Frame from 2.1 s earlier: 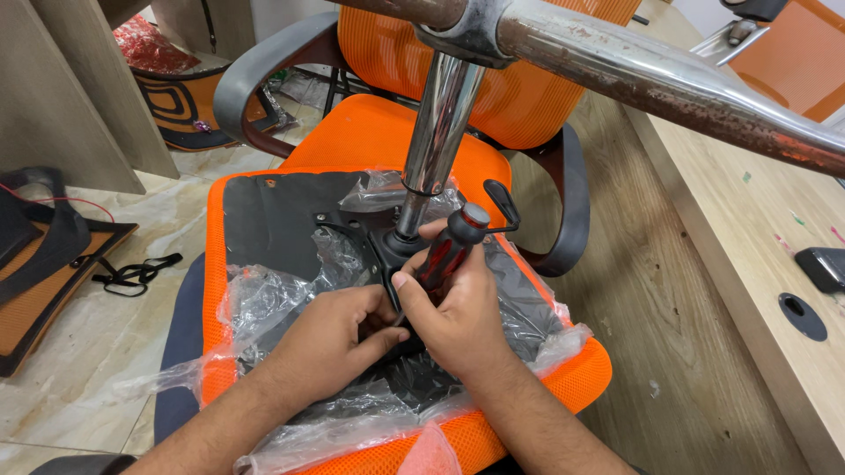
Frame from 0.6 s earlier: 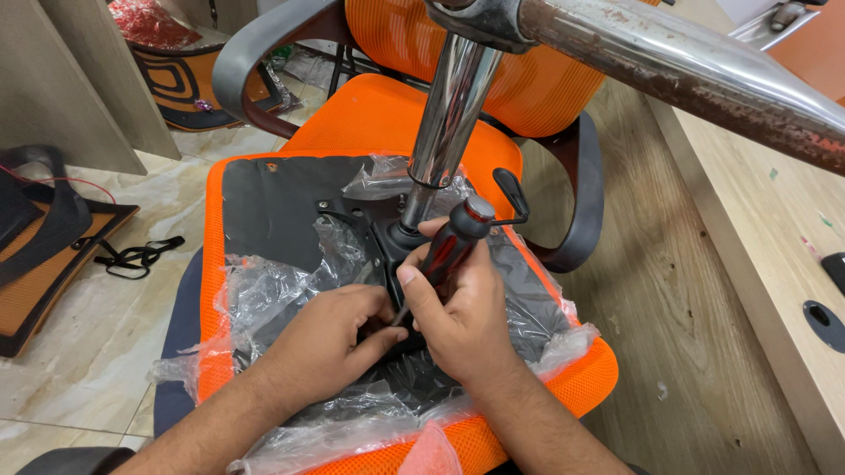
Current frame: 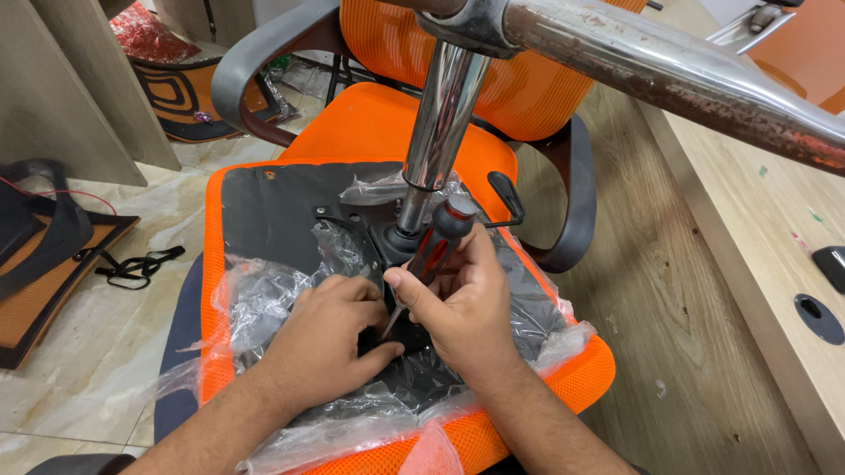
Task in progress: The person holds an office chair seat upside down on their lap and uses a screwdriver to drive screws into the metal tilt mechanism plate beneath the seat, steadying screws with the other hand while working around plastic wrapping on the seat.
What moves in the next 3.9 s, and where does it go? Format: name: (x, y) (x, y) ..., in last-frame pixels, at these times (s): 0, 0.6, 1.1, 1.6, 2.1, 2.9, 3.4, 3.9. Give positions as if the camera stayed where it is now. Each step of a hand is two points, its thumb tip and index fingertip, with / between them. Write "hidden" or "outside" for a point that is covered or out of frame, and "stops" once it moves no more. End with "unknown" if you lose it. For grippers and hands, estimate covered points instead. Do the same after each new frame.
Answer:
left hand: (395, 357)/(384, 332) (388, 364)/(379, 337) (389, 362)/(384, 333) (390, 361)/(378, 338) (390, 362)/(377, 339) (388, 367)/(376, 341) (378, 364)/(369, 346) (377, 362)/(373, 347)
right hand: (394, 275)/(428, 245) (410, 269)/(426, 215) (423, 270)/(445, 227) (424, 271)/(442, 213) (411, 278)/(448, 222) (425, 279)/(451, 220) (413, 287)/(434, 226) (418, 280)/(471, 226)

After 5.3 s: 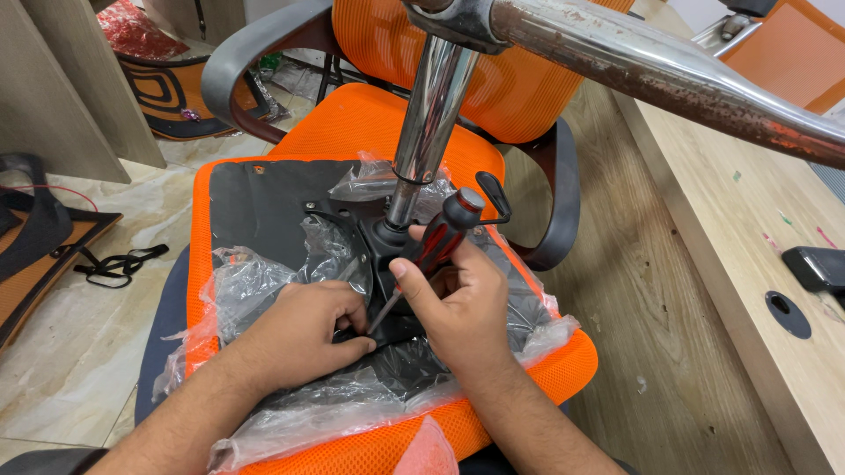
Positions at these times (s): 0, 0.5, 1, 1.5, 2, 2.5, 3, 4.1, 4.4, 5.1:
red and black screwdriver: (428, 255) (423, 246) (413, 240) (406, 240) (385, 243) (412, 246) (415, 245) stops
left hand: (369, 352)/(357, 330) (353, 347)/(364, 327) (360, 352)/(361, 335) (369, 351)/(362, 334) (372, 352)/(362, 328) (370, 353)/(358, 333) (371, 352)/(359, 333) (367, 350)/(360, 336) (375, 351)/(354, 334) (376, 354)/(364, 328)
right hand: (396, 266)/(412, 235) (398, 268)/(428, 223) (399, 267)/(422, 211) (381, 262)/(394, 227) (360, 270)/(378, 247) (385, 260)/(407, 216) (410, 261)/(430, 215) (413, 253)/(424, 211) (401, 252)/(433, 213) (396, 255)/(436, 203)

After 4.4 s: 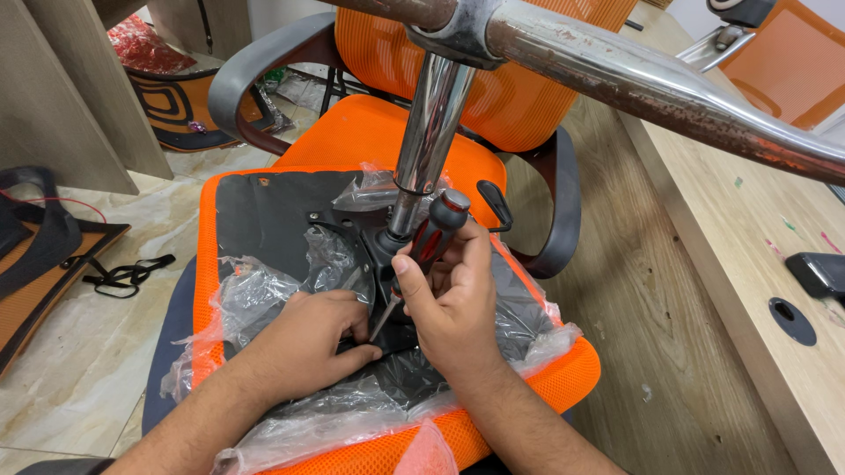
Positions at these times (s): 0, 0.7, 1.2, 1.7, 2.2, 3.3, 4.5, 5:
left hand: (376, 359)/(355, 343) (377, 362)/(365, 336) (374, 362)/(362, 341) (376, 360)/(365, 339) stops
right hand: (401, 261)/(431, 223) (395, 264)/(434, 213) (394, 265)/(435, 206) (418, 265)/(433, 219) (413, 266)/(439, 217) (390, 269)/(410, 270) (446, 246)/(424, 225) (418, 255)/(429, 222)

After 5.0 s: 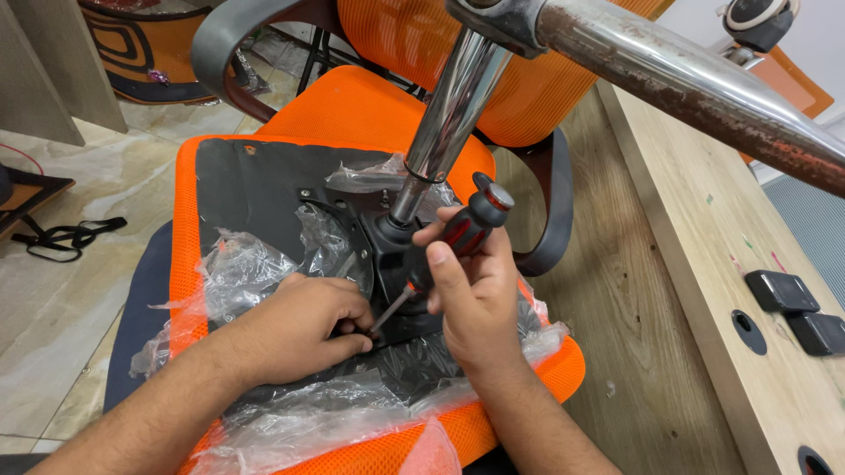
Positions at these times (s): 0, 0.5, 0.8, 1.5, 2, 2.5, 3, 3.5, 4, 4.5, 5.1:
red and black screwdriver: (446, 248) (436, 244) (438, 251) (438, 251) (433, 238) (433, 246) (438, 247) (432, 251) (430, 247) stops
right hand: (438, 250)/(449, 216) (425, 231)/(458, 179) (452, 209)/(460, 180) (470, 190)/(490, 169) (506, 179)/(479, 156) (513, 183)/(480, 169) (525, 171)/(480, 167) (506, 173)/(491, 169) (475, 188)/(484, 166) (477, 195)/(473, 166) (509, 190)/(469, 164)

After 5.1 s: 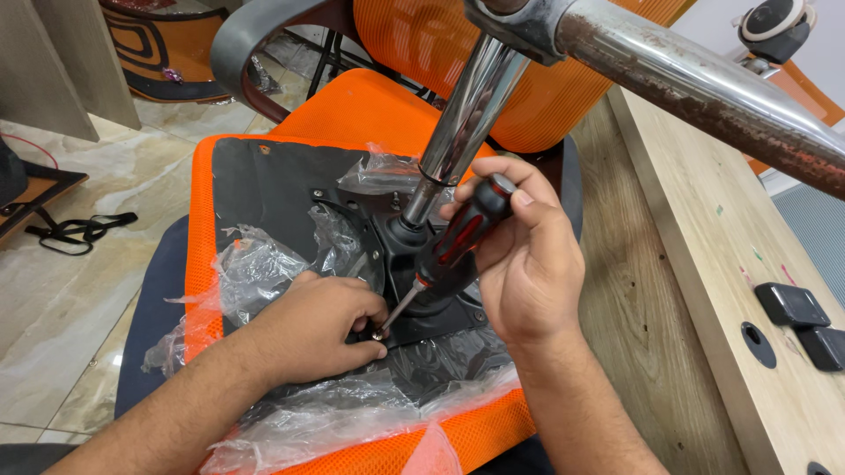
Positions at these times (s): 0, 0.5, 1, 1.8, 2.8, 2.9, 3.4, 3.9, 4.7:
red and black screwdriver: (448, 248) (446, 245) (449, 244) (449, 247) (450, 251) (453, 254) (451, 262) (470, 264) (465, 260)
right hand: (525, 197)/(486, 170) (529, 174)/(486, 161) (535, 175)/(492, 162) (534, 186)/(487, 180) (535, 196)/(471, 181) (538, 199)/(464, 178) (462, 246)/(455, 199) (489, 247)/(479, 206) (479, 241)/(473, 197)

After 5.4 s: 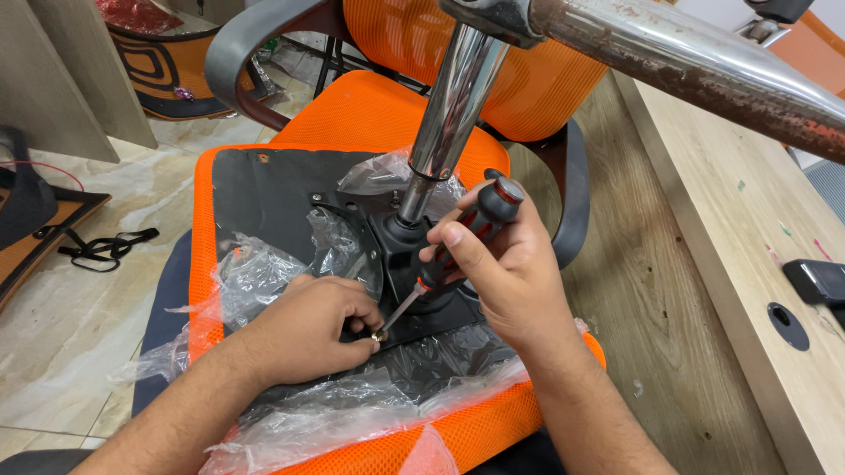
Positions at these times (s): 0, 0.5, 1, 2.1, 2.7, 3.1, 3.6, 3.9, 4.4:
red and black screwdriver: (450, 255) (442, 250) (456, 248) (449, 244) (449, 246) (440, 240) stops
right hand: (454, 228)/(464, 203) (436, 244)/(461, 182) (454, 237)/(485, 177) (438, 233)/(473, 174) (440, 230)/(474, 174) (447, 246)/(460, 170) (446, 247)/(453, 178) (434, 219)/(457, 174) (427, 225)/(442, 179)

